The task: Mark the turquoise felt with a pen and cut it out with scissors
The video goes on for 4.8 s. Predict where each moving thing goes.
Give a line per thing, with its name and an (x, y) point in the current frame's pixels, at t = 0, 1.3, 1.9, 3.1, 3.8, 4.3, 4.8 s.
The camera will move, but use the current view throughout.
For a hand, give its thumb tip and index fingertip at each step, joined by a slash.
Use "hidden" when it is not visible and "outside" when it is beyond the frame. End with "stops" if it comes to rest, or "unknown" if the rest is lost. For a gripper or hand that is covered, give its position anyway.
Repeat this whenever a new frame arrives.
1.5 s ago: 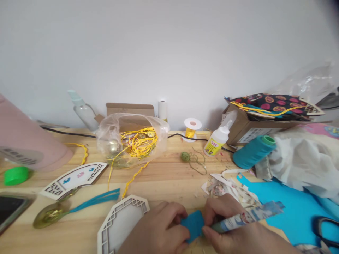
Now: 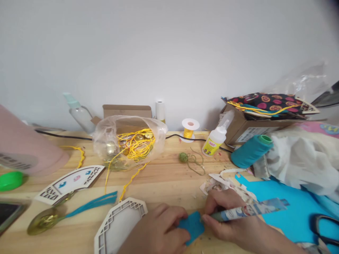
blue patterned pen: (248, 210) (247, 207) (246, 211) (250, 220) (246, 222) (251, 208) (254, 208)
left hand: (179, 238)/(187, 238) (180, 238)/(187, 241) (182, 238)/(189, 238) (184, 238)/(191, 240) (186, 238)/(188, 242) (181, 238)/(188, 239) (180, 238)/(190, 240)
right hand: (203, 218)/(213, 224) (205, 213)/(214, 221) (203, 219)/(212, 226) (205, 232)/(211, 233) (204, 236)/(208, 236) (207, 215)/(217, 224) (209, 215)/(218, 221)

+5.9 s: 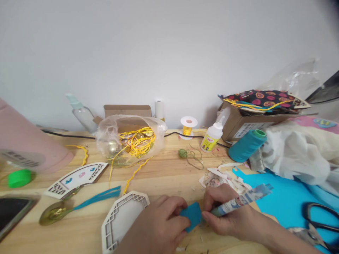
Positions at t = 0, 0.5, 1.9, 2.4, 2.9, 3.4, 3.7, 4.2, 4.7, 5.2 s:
right hand: (203, 213)/(211, 218) (203, 218)/(209, 222) (202, 212)/(210, 217) (203, 213)/(210, 218) (206, 210)/(212, 215) (206, 208)/(213, 215) (206, 205)/(217, 214) (203, 203)/(216, 212) (201, 202)/(213, 211) (202, 203)/(213, 212)

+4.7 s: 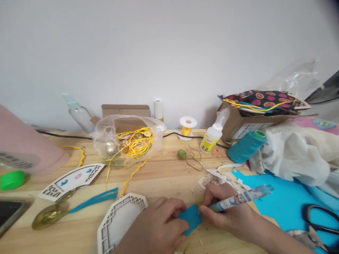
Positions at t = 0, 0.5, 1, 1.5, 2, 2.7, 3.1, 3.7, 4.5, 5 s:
right hand: (200, 205)/(212, 214) (201, 206)/(212, 214) (204, 204)/(215, 214) (205, 209)/(214, 218) (201, 205)/(213, 213) (201, 204)/(213, 212) (201, 202)/(213, 211) (200, 202)/(211, 210) (197, 206)/(206, 212) (197, 209)/(208, 215)

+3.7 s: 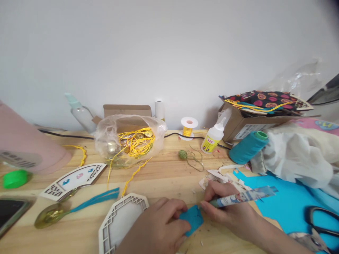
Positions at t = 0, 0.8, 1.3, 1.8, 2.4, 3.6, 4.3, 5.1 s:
blue patterned pen: (239, 198) (238, 201) (238, 201) (239, 180) (234, 197) (233, 198) (231, 200) (231, 202)
left hand: (179, 229)/(189, 232) (180, 229)/(189, 231) (179, 229)/(190, 230) (179, 226)/(188, 226) (177, 223)/(187, 226) (176, 221)/(187, 220) (177, 224)/(188, 223) (178, 225)/(189, 225)
right hand: (202, 203)/(212, 211) (198, 206)/(207, 213) (199, 210)/(209, 216) (207, 182)/(213, 187) (198, 207)/(206, 214) (196, 206)/(205, 213) (194, 212)/(203, 216) (194, 215)/(201, 218)

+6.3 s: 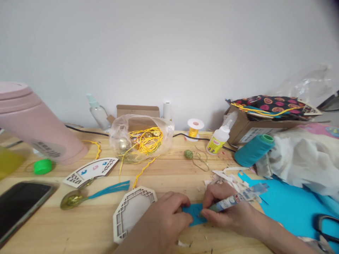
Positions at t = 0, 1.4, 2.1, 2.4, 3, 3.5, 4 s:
blue patterned pen: (235, 199) (235, 199) (236, 196) (236, 196) (235, 199) (243, 186) (241, 217)
right hand: (201, 210)/(208, 215) (204, 215)/(210, 218) (205, 209)/(212, 215) (206, 210)/(212, 215) (203, 213)/(210, 215) (210, 186)/(207, 187) (216, 196)/(213, 201)

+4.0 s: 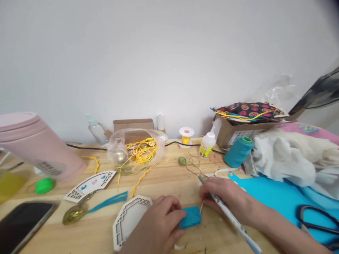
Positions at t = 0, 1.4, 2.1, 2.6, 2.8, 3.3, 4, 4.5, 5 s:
small turquoise felt piece: (190, 217) (191, 196) (124, 223) (156, 196) (166, 188) (177, 191) stops
blue patterned pen: (229, 214) (215, 205) (136, 221) (169, 204) (179, 199) (189, 197) (197, 195) (212, 185) (205, 200)
left hand: (180, 229)/(188, 220) (150, 180)/(151, 202) (124, 168)/(129, 175) (136, 173)/(143, 177) (149, 178)/(155, 178) (164, 194)/(169, 200) (167, 200)/(171, 197) (166, 202)/(172, 197) (134, 183)/(138, 194)
right hand: (208, 198)/(205, 203) (197, 196)/(201, 199) (147, 205)/(131, 210) (163, 191)/(164, 191) (174, 186)/(178, 185) (187, 187)/(184, 185) (192, 176)/(185, 172) (183, 177)/(179, 176) (182, 185)/(178, 180)

